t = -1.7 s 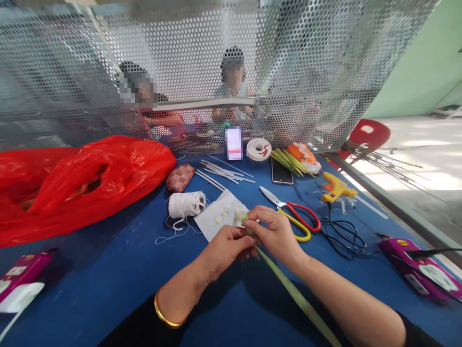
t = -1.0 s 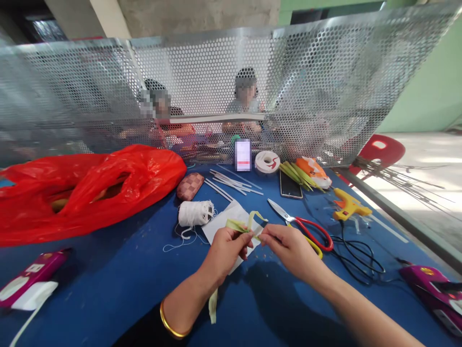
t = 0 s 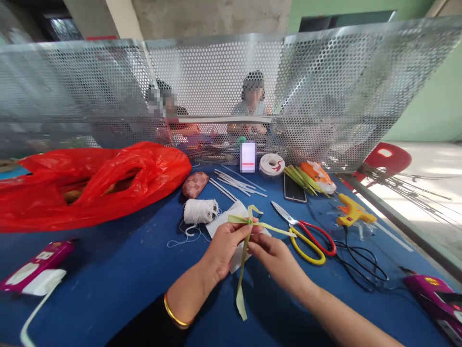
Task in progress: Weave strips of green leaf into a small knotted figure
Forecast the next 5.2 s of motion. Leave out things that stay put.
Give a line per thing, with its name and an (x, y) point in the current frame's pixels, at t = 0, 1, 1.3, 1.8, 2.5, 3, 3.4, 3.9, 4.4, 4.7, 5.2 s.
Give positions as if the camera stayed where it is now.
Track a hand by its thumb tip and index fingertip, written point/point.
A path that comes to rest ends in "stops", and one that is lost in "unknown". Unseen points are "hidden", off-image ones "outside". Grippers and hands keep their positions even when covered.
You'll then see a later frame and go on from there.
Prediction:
knotted green leaf strips: (250, 223) (249, 227) (250, 229) (260, 232) (251, 229) (253, 226) (260, 234) (251, 226) (262, 249) (264, 253) (248, 241)
left hand: (256, 225)/(257, 221) (257, 225)/(257, 237) (256, 227)/(256, 244) (265, 231)/(266, 242) (254, 220)/(259, 232) (257, 226)/(256, 228) (255, 230)/(248, 231) (261, 226)/(259, 221) (275, 247)/(277, 258) (277, 254)/(272, 274) (256, 229)/(262, 239)
right hand: (248, 242)/(248, 253) (261, 235)/(261, 245) (261, 243)/(268, 257) (265, 223)/(259, 227) (263, 229)/(257, 231) (263, 231)/(260, 237) (264, 229)/(259, 236) (258, 234)/(253, 239) (266, 235)/(264, 229) (263, 244)/(262, 253) (250, 279)/(249, 279)

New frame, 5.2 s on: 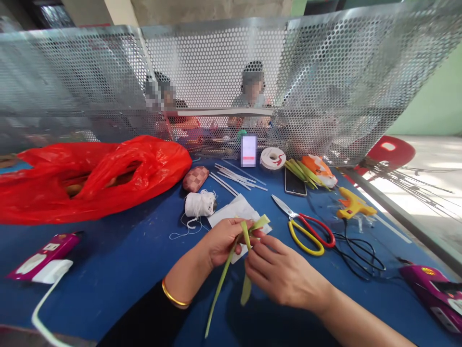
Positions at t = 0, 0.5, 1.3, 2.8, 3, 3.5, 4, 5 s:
knotted green leaf strips: (248, 232) (250, 231) (249, 229) (262, 245) (266, 252) (258, 240) (260, 244) (263, 244)
left hand: (255, 221)/(261, 230) (256, 222)/(261, 231) (251, 218)/(259, 225) (271, 235)/(277, 253) (279, 246)/(283, 261) (269, 234)/(273, 251) (272, 237)/(274, 252) (267, 250)/(279, 253)
right hand: (249, 268)/(248, 268) (239, 271)/(233, 269) (272, 213)/(274, 226) (274, 218)/(278, 225) (269, 221)/(277, 232) (282, 240)/(263, 225) (297, 200)/(287, 204) (268, 237)/(273, 245)

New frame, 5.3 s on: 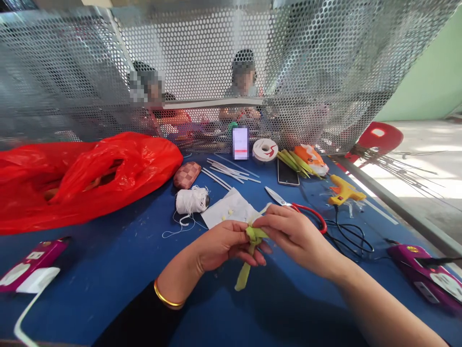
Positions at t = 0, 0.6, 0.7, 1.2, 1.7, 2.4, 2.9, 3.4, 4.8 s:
knotted green leaf strips: (253, 235) (253, 243) (254, 245) (259, 246) (260, 247) (264, 252) (253, 232) (254, 231) (260, 242)
left hand: (262, 236)/(270, 245) (265, 237)/(271, 249) (267, 239)/(271, 252) (264, 241)/(272, 255) (266, 244)/(273, 258) (265, 252)/(275, 265) (256, 233)/(260, 243) (259, 232)/(263, 241) (261, 240)/(265, 258)
right hand: (265, 226)/(256, 233) (255, 236)/(250, 235) (256, 237)/(252, 239) (234, 218)/(239, 222) (233, 201)/(239, 208) (233, 199)/(232, 196) (262, 227)/(256, 228) (261, 224)/(261, 231) (242, 224)/(248, 226)

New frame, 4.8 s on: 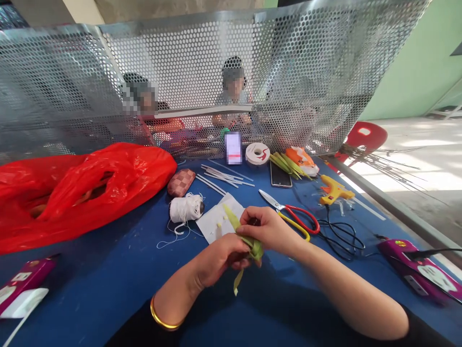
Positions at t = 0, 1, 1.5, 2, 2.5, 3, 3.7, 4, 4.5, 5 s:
knotted green leaf strips: (254, 248) (246, 229) (248, 227) (250, 223) (240, 230) (246, 233) (230, 224) (234, 223) (235, 227) (242, 238)
left hand: (254, 246)/(259, 264) (244, 219)/(248, 230) (244, 223)/(246, 218) (246, 221)/(249, 213) (239, 215)/(242, 231) (251, 233)/(253, 246) (245, 225)/(242, 225) (246, 228)/(240, 231) (246, 234)/(238, 238) (250, 232)/(251, 241)
right hand: (236, 231)/(242, 232) (245, 223)/(247, 221) (238, 234)/(249, 238) (247, 221)/(261, 229) (245, 224)/(248, 227) (249, 216)/(254, 223) (242, 232)/(248, 244) (252, 229)/(266, 242) (261, 233)/(273, 247) (245, 225)/(248, 237)

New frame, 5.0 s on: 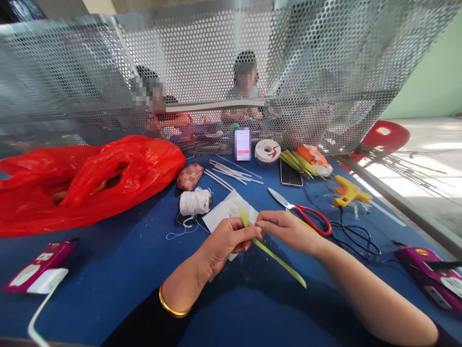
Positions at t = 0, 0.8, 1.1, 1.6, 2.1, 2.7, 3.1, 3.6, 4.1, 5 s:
knotted green leaf strips: (252, 234) (258, 238) (261, 245) (261, 245) (255, 231) (253, 232) (246, 219) (243, 216) (249, 218) (256, 224)
left hand: (261, 228)/(260, 238) (270, 243)/(274, 253) (274, 245)/(279, 259) (283, 257)/(287, 272) (260, 223)/(262, 234) (260, 233)/(260, 240) (246, 208)/(254, 221) (255, 216)/(250, 221) (254, 216)/(254, 221) (262, 223)/(259, 233)
right hand: (255, 222)/(258, 233) (247, 225)/(254, 236) (250, 223)/(256, 234) (247, 228)/(254, 238) (261, 225)/(265, 231) (260, 222)/(269, 230) (268, 208)/(264, 208) (256, 223)/(261, 233) (255, 216)/(255, 231) (258, 208)/(259, 219)

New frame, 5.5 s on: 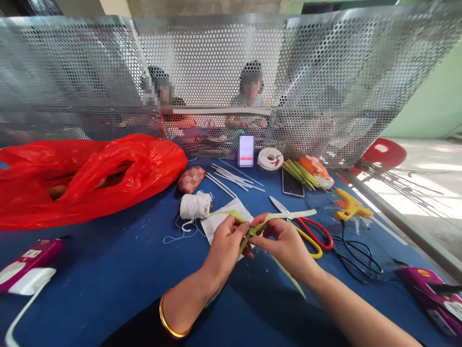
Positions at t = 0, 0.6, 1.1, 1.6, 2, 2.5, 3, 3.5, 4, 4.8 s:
knotted green leaf strips: (251, 231) (249, 234) (255, 230) (259, 231) (255, 235) (256, 236) (252, 221) (249, 224) (246, 220) (250, 223)
left hand: (253, 220)/(249, 229) (252, 221)/(246, 231) (264, 232)/(258, 234) (265, 239)/(258, 245) (259, 228)/(257, 242) (266, 239)/(259, 246) (250, 217)/(258, 223) (260, 230)/(257, 227) (255, 224)/(255, 220) (253, 219)/(255, 224)
right hand: (249, 237)/(253, 231) (250, 240)/(251, 236) (257, 237)/(264, 245) (264, 239)/(273, 248) (262, 232)/(259, 234) (262, 233)/(269, 242) (276, 217)/(265, 212) (247, 264)/(242, 263) (258, 259)/(248, 245) (261, 224)/(260, 236)

